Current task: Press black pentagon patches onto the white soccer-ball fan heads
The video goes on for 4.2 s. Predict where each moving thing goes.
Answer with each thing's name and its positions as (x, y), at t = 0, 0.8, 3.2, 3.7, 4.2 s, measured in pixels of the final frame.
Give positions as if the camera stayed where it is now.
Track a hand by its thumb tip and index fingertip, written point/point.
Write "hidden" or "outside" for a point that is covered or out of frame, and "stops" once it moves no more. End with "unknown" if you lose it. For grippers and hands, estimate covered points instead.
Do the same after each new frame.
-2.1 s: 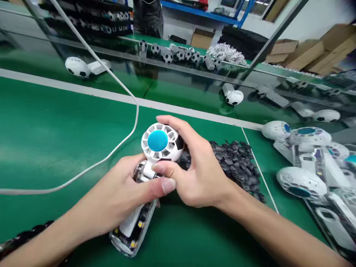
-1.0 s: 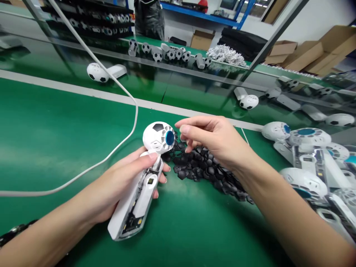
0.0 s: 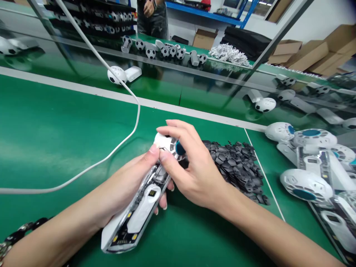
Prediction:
white soccer-ball handheld fan: (149, 189) (154, 180) (245, 76) stops
white soccer-ball handheld fan: hidden hidden hidden (286, 104) (168, 169)
left hand: (171, 144)/(171, 166) (186, 176)/(171, 144) unknown
right hand: (163, 151)/(158, 130) (158, 158)/(163, 120) (241, 119)/(243, 112) (266, 105)/(286, 72) (204, 155)/(204, 152)

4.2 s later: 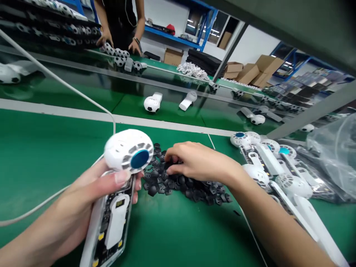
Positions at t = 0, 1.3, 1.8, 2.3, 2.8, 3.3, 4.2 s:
white soccer-ball handheld fan: (118, 197) (98, 203) (97, 208) (97, 215) (97, 221) (97, 225) (82, 241)
black pentagon patch: hidden (125, 171) (119, 195) hidden hidden hidden hidden
left hand: (137, 165)/(135, 165) (123, 169)/(120, 146) (86, 222)/(92, 166) unknown
right hand: (169, 168)/(169, 165) (110, 156)/(113, 144) unknown

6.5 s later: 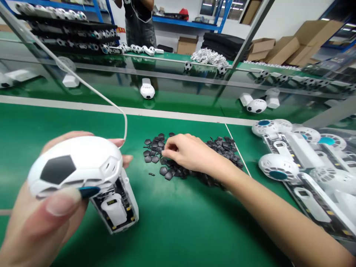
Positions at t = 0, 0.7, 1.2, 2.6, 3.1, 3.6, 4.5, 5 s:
white soccer-ball handheld fan: (97, 185) (128, 192) (111, 193) (116, 185) (114, 184) (112, 184) (110, 185) (117, 184)
black pentagon patch: hidden hidden hidden (144, 170) (141, 148) (134, 156) (126, 167) hidden
left hand: (82, 176)/(82, 134) (141, 138)/(158, 150) (131, 149)/(140, 143) (119, 143)/(127, 135) unknown
right hand: (160, 153)/(165, 158) (139, 154)/(136, 154) (137, 168)/(128, 163) (145, 178)/(144, 183) (135, 151)/(135, 142) (120, 164)/(140, 146) (107, 175)/(116, 139) (120, 172)/(104, 145)

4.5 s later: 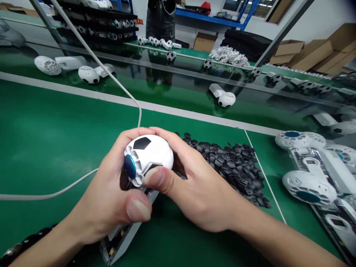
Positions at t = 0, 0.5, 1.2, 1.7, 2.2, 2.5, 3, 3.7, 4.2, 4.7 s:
white soccer-ball handheld fan: (138, 189) (144, 187) (139, 180) (126, 190) (133, 194) (136, 195) (148, 205) (146, 204) (142, 186) (150, 187)
black pentagon patch: hidden hidden (187, 142) (176, 142) (161, 159) (161, 160) hidden hidden hidden hidden
left hand: (154, 188)/(152, 136) (159, 177)/(144, 141) (153, 138)/(154, 139) (140, 128)/(165, 147) (148, 141)/(167, 159) (156, 141)/(167, 167) (189, 188)/(171, 156) (177, 184)/(168, 159) (153, 142)/(159, 151) (157, 134)/(161, 139)
right hand: (136, 177)/(141, 135) (148, 174)/(132, 142) (190, 146)/(188, 149) (177, 141)/(176, 145) (161, 159)/(162, 164) (156, 163)/(154, 141) (168, 172)/(150, 135) (168, 177)/(148, 142) (193, 137)/(190, 137) (191, 150)/(184, 154)

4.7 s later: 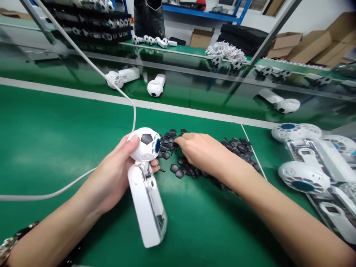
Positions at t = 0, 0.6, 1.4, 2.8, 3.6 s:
white soccer-ball handheld fan: (146, 182) (161, 189) (154, 191) (156, 190) (189, 116)
black pentagon patch: (176, 142) (156, 151) (155, 156) (161, 165) hidden
left hand: (150, 129)/(157, 136) (155, 141)/(157, 139) (155, 145)/(157, 141) (173, 174)/(151, 134) (143, 124)/(140, 114)
right hand: (187, 146)/(180, 150) (142, 154)/(157, 151) (137, 169)/(147, 130) (141, 174)/(140, 135) (175, 112)/(175, 110)

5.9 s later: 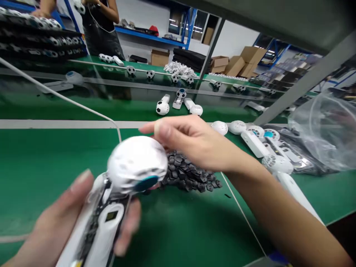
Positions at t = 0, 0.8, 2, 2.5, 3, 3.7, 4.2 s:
white soccer-ball handheld fan: (217, 186) (107, 200) (95, 203) (80, 206) (97, 202) (112, 212) (127, 225)
black pentagon patch: hidden (134, 151) (104, 178) (95, 197) (96, 175) hidden hidden
black pentagon patch: hidden hidden hidden hidden hidden (126, 160) (105, 188)
right hand: (148, 133)/(143, 147) (133, 154)/(133, 150) (52, 209)/(90, 151) (49, 228)/(85, 162) (131, 157)/(129, 158) (128, 161)/(128, 163) (104, 191)/(106, 174)

